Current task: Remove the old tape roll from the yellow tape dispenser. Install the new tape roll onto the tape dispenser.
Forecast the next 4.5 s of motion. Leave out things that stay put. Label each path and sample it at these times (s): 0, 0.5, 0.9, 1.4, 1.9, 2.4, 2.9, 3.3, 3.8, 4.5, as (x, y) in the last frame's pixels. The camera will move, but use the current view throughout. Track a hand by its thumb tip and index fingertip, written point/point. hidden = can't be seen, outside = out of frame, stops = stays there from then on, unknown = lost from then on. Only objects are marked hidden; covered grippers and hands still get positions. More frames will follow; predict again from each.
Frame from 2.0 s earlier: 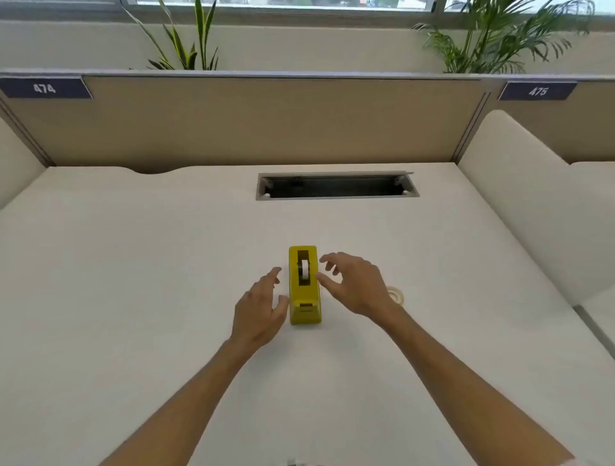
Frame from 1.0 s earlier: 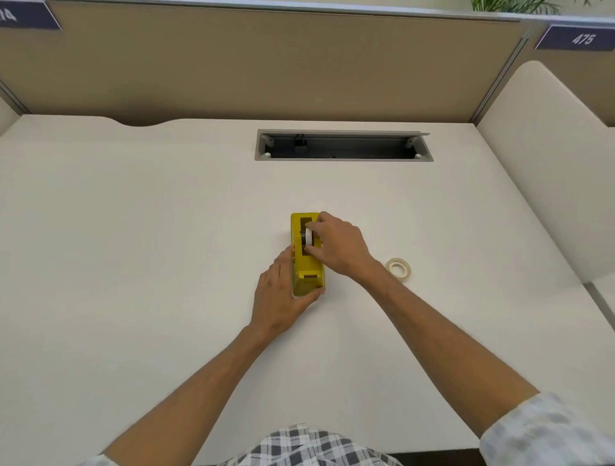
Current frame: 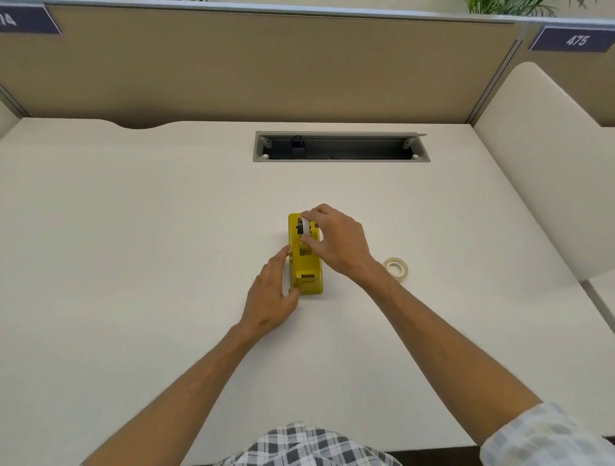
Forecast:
thin white tape roll: (306, 227) (305, 241) (313, 254) (347, 243) (363, 255) hidden hidden hidden (363, 259) (363, 259)
black tape spindle: (300, 228) (299, 239) (306, 251) (314, 249) (317, 246) (315, 251) (322, 256) (323, 260) stops
cream tape roll: (395, 269) (395, 269) (395, 269) (395, 269) (395, 269) (395, 269) (395, 269) (395, 269) (394, 268) (371, 255)
left hand: (298, 285)/(287, 246) (293, 244)/(297, 226) (301, 256)/(309, 237) (305, 253)/(310, 239) (310, 256)/(310, 237) (309, 260)/(309, 241) (318, 266)/(318, 240) (316, 271)/(320, 248) stops
right hand: (302, 236)/(302, 213) (300, 252)/(300, 228) (305, 267)/(309, 238) (339, 251)/(338, 228) (357, 266)/(366, 237) (346, 247)/(349, 239) (325, 257)/(320, 247) (340, 259)/(339, 249) (386, 274)/(396, 251) (366, 264)/(372, 244)

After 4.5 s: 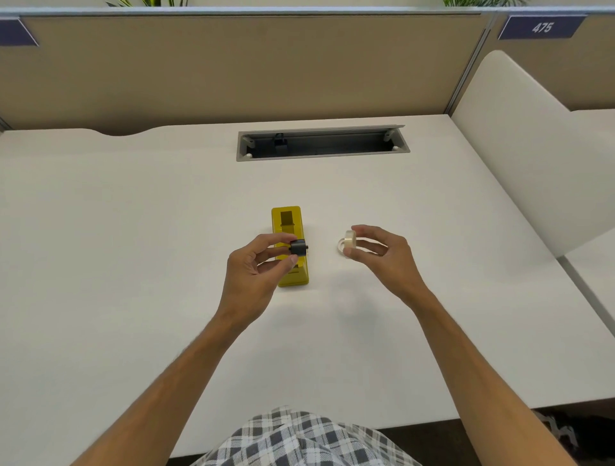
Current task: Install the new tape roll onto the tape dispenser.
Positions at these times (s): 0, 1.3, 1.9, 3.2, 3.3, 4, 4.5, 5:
black tape spindle: (298, 248) (306, 247) (306, 246) (296, 241) (295, 239) (283, 218) stops
cream tape roll: (350, 241) (309, 247) (312, 248) (302, 241) (299, 239) (286, 216) (284, 219) (285, 221)
left hand: (294, 259)/(296, 239) (306, 261)/(302, 238) (306, 259)/(303, 238) (304, 257)/(300, 224) (302, 255)/(298, 223) (264, 265)/(255, 246) (261, 275)/(249, 253) (262, 274)/(250, 252)
right hand: (345, 250)/(351, 230) (306, 260)/(313, 229) (301, 246)/(318, 248) (296, 242)/(305, 244) (294, 239)/(304, 242) (285, 219)/(294, 226) (283, 223)/(293, 231) (283, 224)/(293, 232)

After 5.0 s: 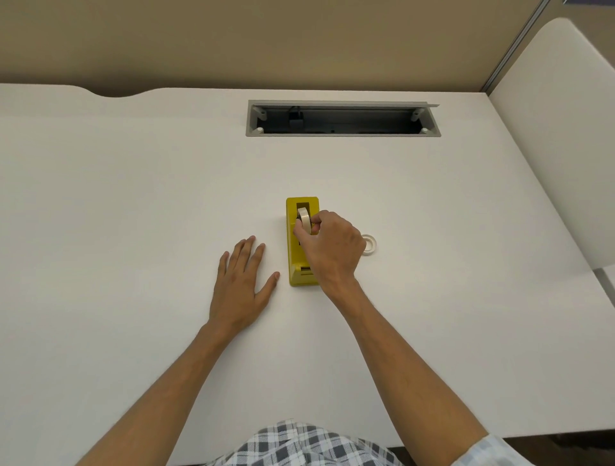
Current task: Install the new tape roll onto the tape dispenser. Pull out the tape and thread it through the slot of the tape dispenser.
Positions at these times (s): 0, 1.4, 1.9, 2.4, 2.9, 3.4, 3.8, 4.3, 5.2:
left hand: (274, 273)/(260, 244) (273, 273)/(260, 245) (273, 273)/(260, 245) (272, 272)/(261, 245) (296, 236)/(285, 204) (310, 230)/(304, 207) stops
right hand: (301, 219)/(311, 229) (299, 219)/(314, 229) (297, 231)/(304, 211) (306, 239)/(308, 221) (310, 249)/(309, 226) (313, 246)/(311, 226) (313, 243)/(311, 223) stops

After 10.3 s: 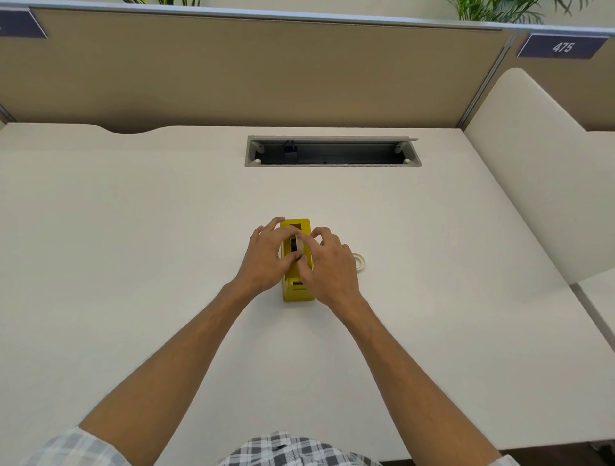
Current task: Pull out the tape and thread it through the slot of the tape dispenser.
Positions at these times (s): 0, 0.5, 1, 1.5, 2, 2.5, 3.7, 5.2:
left hand: (298, 250)/(300, 231) (297, 253)/(301, 235) (300, 252)/(304, 235) (298, 253)/(299, 231) (291, 256)/(296, 230) (292, 256)/(292, 228) (288, 259)/(289, 232) (293, 290)/(288, 278)
right hand: (305, 254)/(301, 231) (306, 245)/(304, 244) (304, 239)/(303, 243) (306, 240)/(303, 241) (306, 253)/(306, 258) (304, 262)/(306, 267) (305, 286)/(306, 289) (301, 299)/(305, 295)

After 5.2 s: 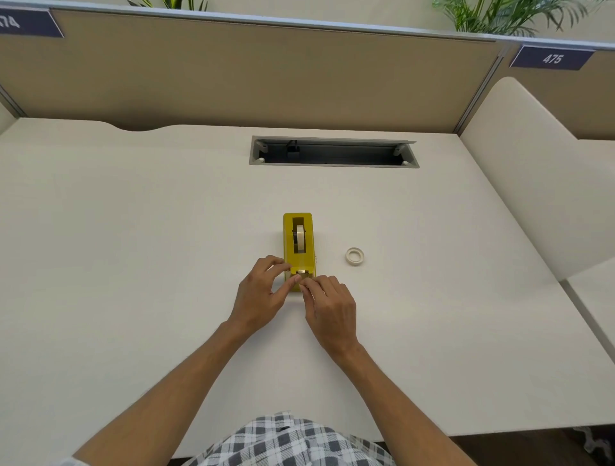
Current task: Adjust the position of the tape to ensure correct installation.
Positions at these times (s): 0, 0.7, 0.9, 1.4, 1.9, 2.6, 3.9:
left hand: (295, 279)/(290, 268) (299, 254)/(297, 264) (303, 256)/(300, 264) (300, 247)/(301, 262) (300, 254)/(300, 259) (302, 252)/(296, 221) (300, 248)/(300, 222)
right hand: (303, 288)/(306, 284) (305, 284)/(306, 282) (306, 282)/(306, 280) (304, 277)/(305, 278) (303, 278)/(304, 276) (307, 272)/(308, 271) (309, 201)/(308, 200)

